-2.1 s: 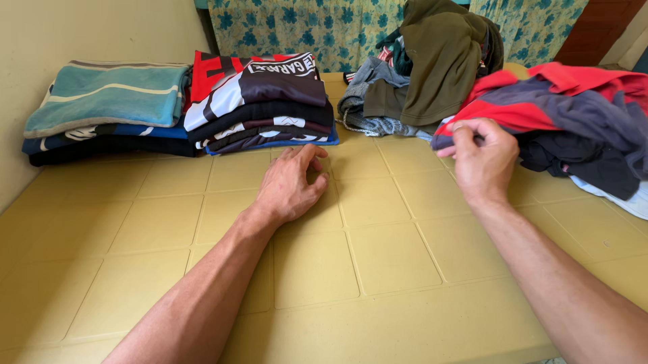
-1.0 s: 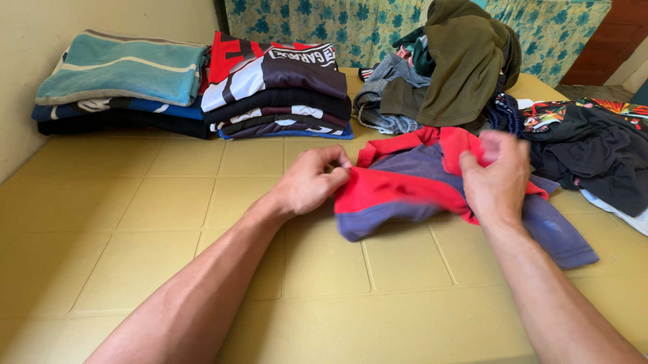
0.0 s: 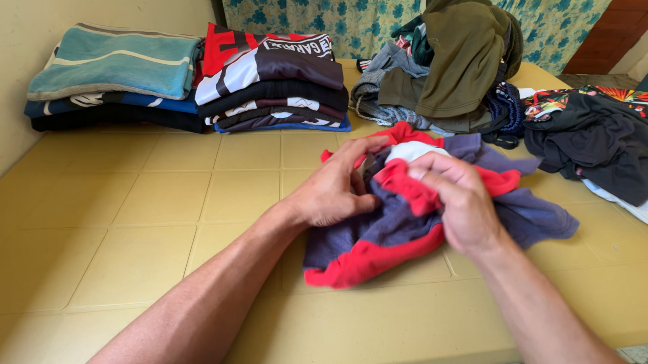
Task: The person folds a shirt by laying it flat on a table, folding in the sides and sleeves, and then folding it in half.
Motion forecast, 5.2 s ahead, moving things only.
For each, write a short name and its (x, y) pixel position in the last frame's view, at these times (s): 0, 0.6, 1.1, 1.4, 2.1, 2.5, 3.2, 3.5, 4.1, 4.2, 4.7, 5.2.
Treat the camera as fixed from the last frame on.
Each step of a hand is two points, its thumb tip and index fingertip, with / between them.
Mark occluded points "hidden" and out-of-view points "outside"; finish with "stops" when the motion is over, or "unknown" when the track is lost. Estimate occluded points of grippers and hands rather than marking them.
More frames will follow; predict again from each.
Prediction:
red, white and navy striped polo shirt: (420, 207) (345, 172) (367, 189) (362, 192) (377, 219) (360, 245) (342, 256) (352, 247) (324, 242) (324, 242) (315, 232) (303, 227)
left hand: (373, 202)/(385, 140) (341, 136)/(336, 122) (375, 180)/(392, 164) (315, 138)/(322, 121) (304, 187)/(294, 186) (282, 233)/(260, 238) (314, 189)/(316, 170) (317, 182)/(304, 189) (220, 146)/(216, 143) (244, 142)/(239, 126) (250, 172)/(241, 165) (262, 165)/(246, 145)
right hand: (419, 174)/(406, 174) (428, 167)/(427, 138) (395, 195)/(396, 147) (405, 196)/(391, 163) (495, 147)/(493, 137) (449, 155)/(443, 140) (401, 184)/(394, 164) (465, 155)/(458, 141) (437, 163)/(427, 153) (418, 180)/(414, 162) (448, 161)/(446, 151) (430, 184)/(435, 160)

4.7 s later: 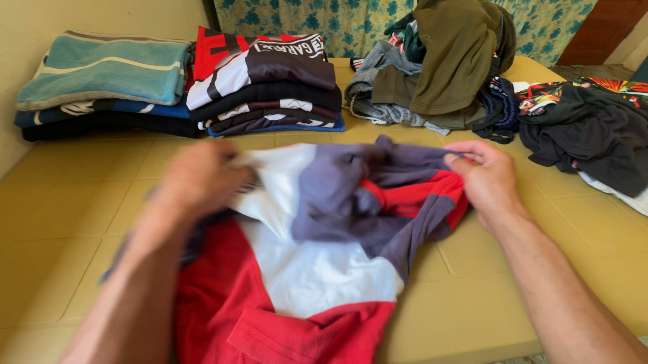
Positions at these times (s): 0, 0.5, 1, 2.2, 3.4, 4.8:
red, white and navy striped polo shirt: (314, 233) (302, 228) (309, 243) (321, 238) (332, 243) (333, 229)
left hand: (248, 174)/(239, 167) (260, 167)/(244, 147) (192, 212)/(159, 238) (237, 204)/(220, 163) (286, 272)/(294, 208) (248, 211)/(233, 167)
right hand: (447, 159)/(445, 149) (430, 183)/(434, 158) (501, 196)/(502, 173) (424, 178)/(426, 159) (490, 139)/(482, 141) (421, 163)/(429, 137)

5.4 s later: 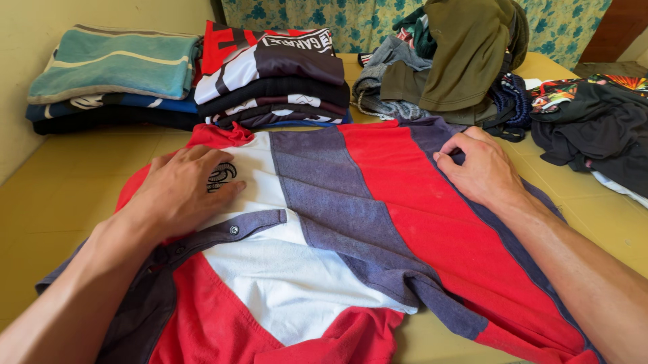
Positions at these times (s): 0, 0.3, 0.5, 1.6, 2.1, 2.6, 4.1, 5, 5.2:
left hand: (243, 188)/(227, 158) (243, 209)/(225, 164) (238, 201)/(227, 157) (228, 200)/(213, 156) (224, 194)/(217, 160) (249, 230)/(233, 179) (331, 247)/(328, 206) (389, 274)/(382, 226) (273, 212)/(256, 178)
right hand: (436, 156)/(448, 154) (421, 190)/(436, 158) (417, 186)/(425, 153) (417, 178)/(425, 142) (429, 159)/(429, 144) (443, 172)/(450, 161) (484, 207)/(483, 192) (484, 212)/(485, 189) (450, 207)/(452, 174)

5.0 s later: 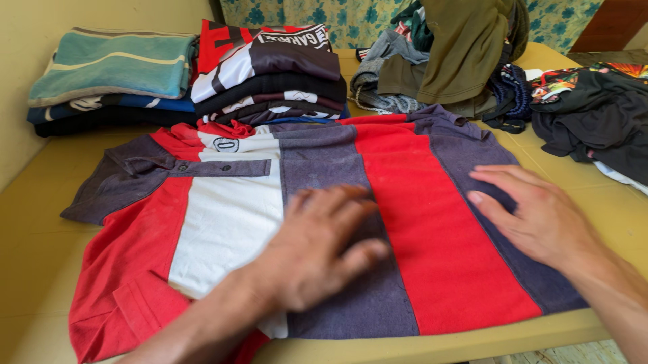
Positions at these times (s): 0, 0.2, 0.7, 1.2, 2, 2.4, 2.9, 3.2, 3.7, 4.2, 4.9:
left hand: (382, 260)/(375, 213) (268, 202)/(249, 170) (206, 223)/(178, 181) (143, 183)/(136, 171) (190, 200)/(172, 163) (180, 209)/(161, 171) (192, 169)/(179, 144) (190, 170)/(178, 146) (217, 194)/(209, 164) (217, 193)/(209, 161) (216, 194)/(204, 157)
right hand: (478, 198)/(478, 176) (444, 195)/(446, 161) (454, 208)/(459, 172) (372, 171)/(375, 152) (378, 178)/(378, 150) (381, 191)/(383, 160) (368, 167)/(368, 141) (370, 166)/(371, 140) (375, 167)/(377, 145) (336, 171)/(340, 144) (350, 162)/(348, 143)

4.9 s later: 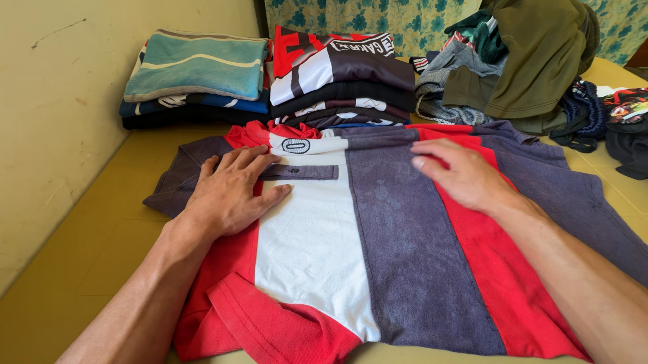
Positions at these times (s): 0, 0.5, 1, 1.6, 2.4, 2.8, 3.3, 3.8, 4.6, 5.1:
red, white and navy striped polo shirt: (390, 226) (393, 225) (393, 227) (390, 227) (384, 227) (381, 227) (380, 217) (383, 213) stops
left hand: (286, 191)/(273, 155) (286, 192)/(273, 157) (285, 191)/(274, 157) (286, 210)/(279, 177) (248, 206)/(250, 193) (244, 206)/(248, 192) (257, 218)/(263, 213) (249, 201)/(248, 197) (283, 202)/(270, 183) (315, 208)/(298, 205)
right hand: (415, 169)/(411, 150) (449, 154)/(455, 136) (506, 153)/(509, 143) (407, 196)/(410, 168) (291, 289)/(290, 255) (261, 285)/(269, 275) (286, 228)/(273, 217) (380, 286)/(367, 258) (445, 256)/(440, 246) (508, 283)/(490, 250)

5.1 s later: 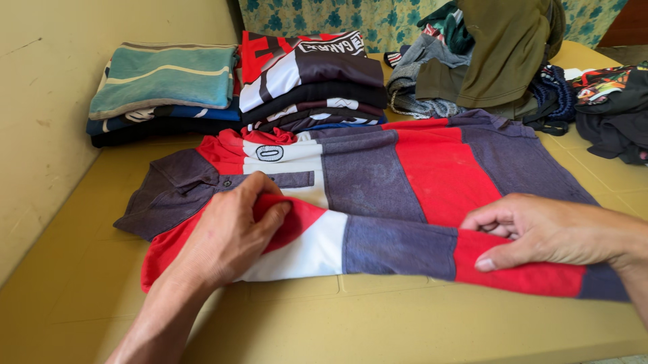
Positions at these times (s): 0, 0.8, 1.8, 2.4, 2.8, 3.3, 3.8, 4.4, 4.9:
left hand: (287, 209)/(272, 207) (298, 215)/(272, 215) (268, 204)/(250, 200) (271, 232)/(255, 219) (272, 212)/(253, 207) (271, 205)/(252, 205) (276, 221)/(254, 214) (271, 208)/(248, 194) (288, 219)/(260, 190)
right hand: (481, 266)/(464, 235) (547, 227)/(537, 217) (569, 175)/(556, 166) (561, 192)/(557, 173) (546, 173)/(546, 164) (560, 169)/(562, 149) (566, 172)/(569, 146) (602, 177)/(613, 152) (583, 183)/(603, 151)

